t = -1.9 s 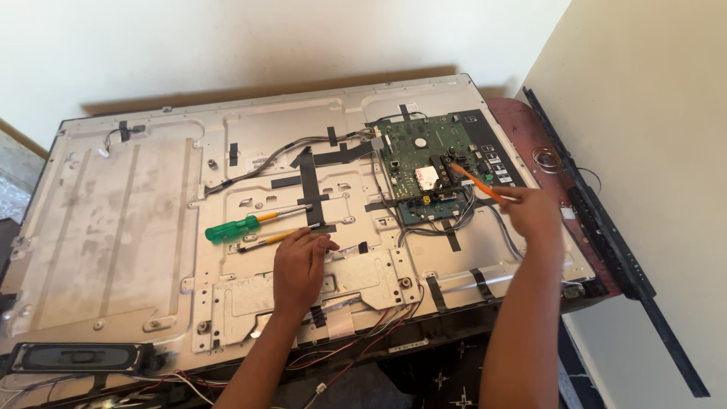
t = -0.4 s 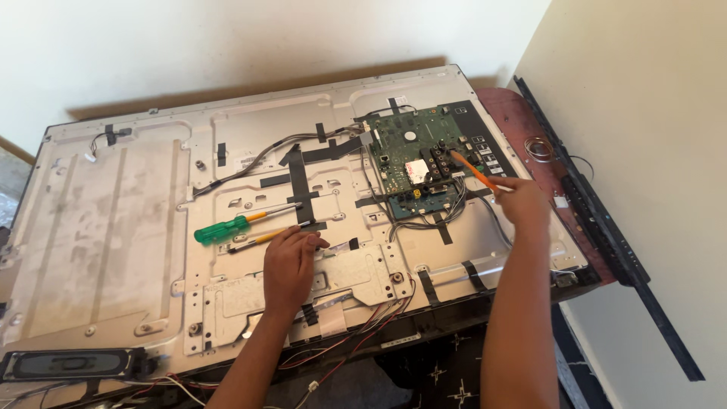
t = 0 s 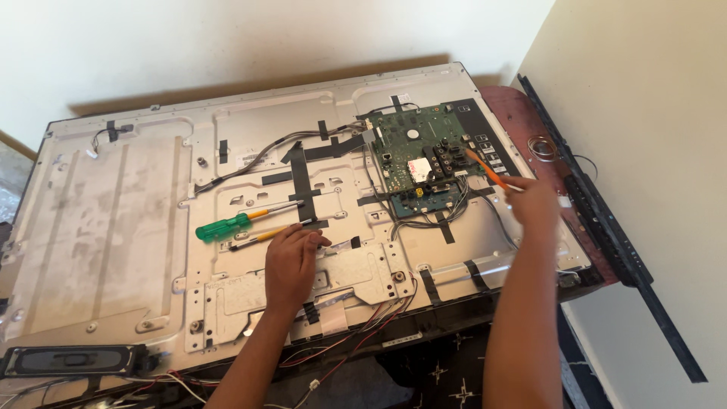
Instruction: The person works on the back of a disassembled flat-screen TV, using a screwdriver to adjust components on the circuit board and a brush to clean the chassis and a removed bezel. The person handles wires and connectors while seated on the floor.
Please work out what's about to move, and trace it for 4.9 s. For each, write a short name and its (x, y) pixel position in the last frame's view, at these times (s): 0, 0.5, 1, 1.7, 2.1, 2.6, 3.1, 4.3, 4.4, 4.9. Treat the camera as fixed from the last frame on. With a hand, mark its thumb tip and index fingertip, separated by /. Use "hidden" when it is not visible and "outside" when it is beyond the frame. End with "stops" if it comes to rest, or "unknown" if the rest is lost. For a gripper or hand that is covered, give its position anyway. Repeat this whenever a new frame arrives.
orange toothbrush: (492, 174) (498, 184) (502, 193) (432, 230) (483, 214) (486, 210) (498, 216) (523, 220) (542, 222) (498, 252)
right hand: (506, 191)/(505, 177) (518, 202)/(514, 187) (523, 215)/(518, 197) (460, 250)/(453, 232) (502, 235)/(498, 222) (507, 233)/(506, 218) (511, 239)/(514, 224) (544, 246)/(544, 226) (554, 250)/(556, 232) (511, 279)/(503, 256)

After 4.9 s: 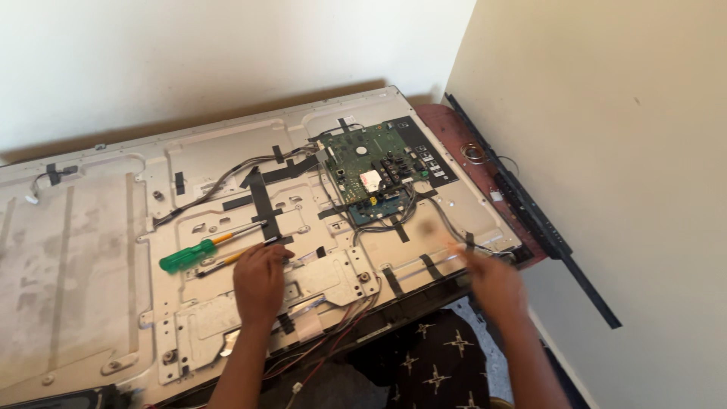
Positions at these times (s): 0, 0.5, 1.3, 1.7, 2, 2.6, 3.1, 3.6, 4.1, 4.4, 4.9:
orange toothbrush: (452, 245) (489, 257) (473, 271) (509, 271) (443, 287) (482, 246) (524, 256) (546, 261) (560, 252) (494, 210) (443, 243)
left hand: (277, 245)/(289, 254) (279, 249)/(290, 257) (282, 245)/(290, 259) (282, 242)/(290, 257) (280, 243)/(289, 257) (281, 243)/(290, 257) (281, 244)/(290, 257) (279, 245)/(290, 256) (280, 244)/(291, 256) (294, 245)/(301, 252) (437, 258)/(432, 242)
right hand: (466, 268)/(457, 248) (506, 278)/(503, 264) (494, 288)/(485, 273) (537, 285)/(527, 272) (483, 295)/(468, 279) (504, 268)/(502, 254) (545, 276)/(542, 264) (567, 280)/(562, 268) (587, 275)/(583, 264) (496, 253)/(493, 232) (480, 256)/(477, 252)

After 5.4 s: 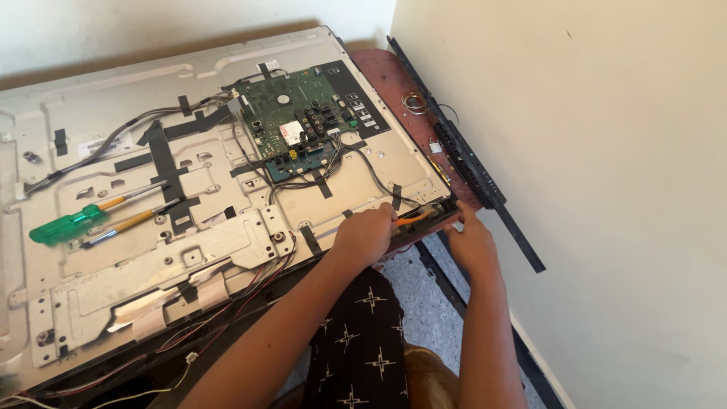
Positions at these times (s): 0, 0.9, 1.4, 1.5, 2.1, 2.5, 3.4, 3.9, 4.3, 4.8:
orange toothbrush: (402, 222) (412, 223) (408, 223) (418, 220) (394, 225) (343, 253) (301, 281) (342, 256) (285, 277) (247, 297)
left hand: (395, 224)/(389, 220) (397, 230)/(414, 223) (400, 237)/(410, 221) (410, 231)/(419, 216) (381, 241)/(388, 231) (318, 263)/(345, 252) (272, 305)/(300, 280) (322, 271)/(342, 253) (264, 292)/(287, 276) (227, 305)/(251, 293)
right hand: (447, 228)/(461, 202) (445, 227)/(460, 200) (445, 224)/(460, 198) (447, 226)/(463, 200) (445, 225)/(459, 199) (446, 225)/(458, 201) (448, 230)/(458, 205) (440, 232)/(449, 207) (430, 231)/(439, 205) (430, 230)/(439, 205)

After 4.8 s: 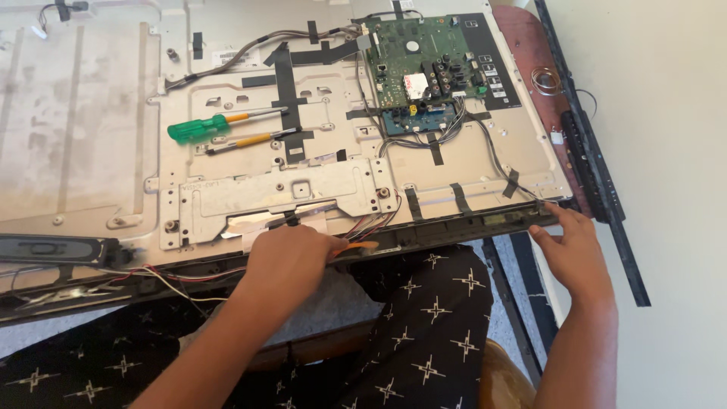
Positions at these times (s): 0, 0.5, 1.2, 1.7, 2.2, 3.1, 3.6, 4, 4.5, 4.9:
orange toothbrush: (343, 247) (363, 241) (387, 217) (404, 228) (366, 225) (446, 197) (477, 172) (507, 204) (478, 221) (518, 217)
pink cloth: hidden hidden hidden hidden (189, 241) (219, 213) hidden hidden hidden hidden
left hand: (325, 249)/(346, 243) (338, 256)/(355, 240) (355, 241)/(400, 204) (425, 247)/(418, 218) (392, 234)/(393, 229) (266, 237)/(252, 193) (251, 210)/(238, 171) (247, 212)/(236, 178) (191, 199)/(193, 171) (317, 273)/(310, 241)
right hand: (534, 228)/(549, 203) (534, 226)/(549, 201) (520, 217)/(525, 192) (439, 271)/(446, 221) (405, 263)/(399, 229) (481, 214)/(483, 199) (513, 196)/(513, 182) (539, 195)/(539, 189) (508, 198)/(505, 206) (545, 195)/(555, 210)

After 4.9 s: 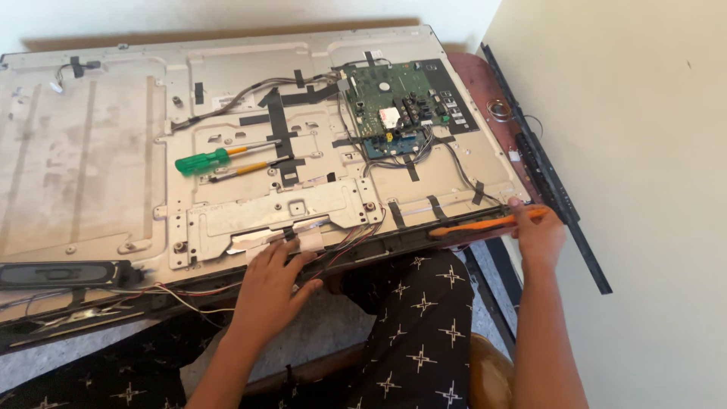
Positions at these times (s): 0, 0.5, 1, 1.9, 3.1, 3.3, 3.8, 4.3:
orange toothbrush: (491, 223) (503, 225) (502, 224) (447, 231) (541, 220) (561, 212) (426, 225) (411, 240)
left hand: (318, 283)/(310, 256) (322, 274)/(311, 233) (324, 273)/(311, 238) (322, 277)/(310, 241) (320, 273)/(309, 239) (323, 277)/(310, 236) (258, 275)/(279, 263) (237, 302)/(249, 282)
right hand: (510, 200)/(521, 213) (527, 206)/(539, 214) (527, 211)/(544, 216) (463, 222)/(475, 217) (550, 214)/(617, 195) (574, 206)/(621, 203) (442, 209)/(458, 198) (433, 228)/(440, 221)

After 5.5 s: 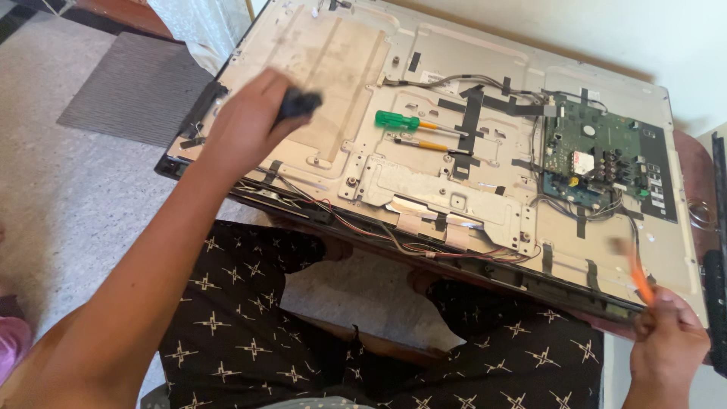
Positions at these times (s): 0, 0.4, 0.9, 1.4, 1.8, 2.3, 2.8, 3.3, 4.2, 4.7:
orange toothbrush: (641, 281) outside outside (634, 267) (722, 271) outside outside outside outside outside
long black TV speaker with wires: (290, 105) (473, 135) (576, 221) (632, 251) (679, 286) outside outside outside outside outside
left hand: (311, 120)/(295, 98) (467, 27)/(472, 42) (561, 101)/(584, 135) (634, 142)/(645, 174) (605, 330)/(581, 224) (551, 284)/(554, 291) (561, 140)/(567, 111) (599, 276)/(605, 256) (639, 284)/(652, 258) (633, 294)/(652, 264)
right hand: (661, 295)/(651, 295) outside/(683, 323) outside (592, 305)/(603, 264) (710, 338)/(616, 286) outside/(703, 358) outside/(716, 330) outside outside (716, 352)/outside

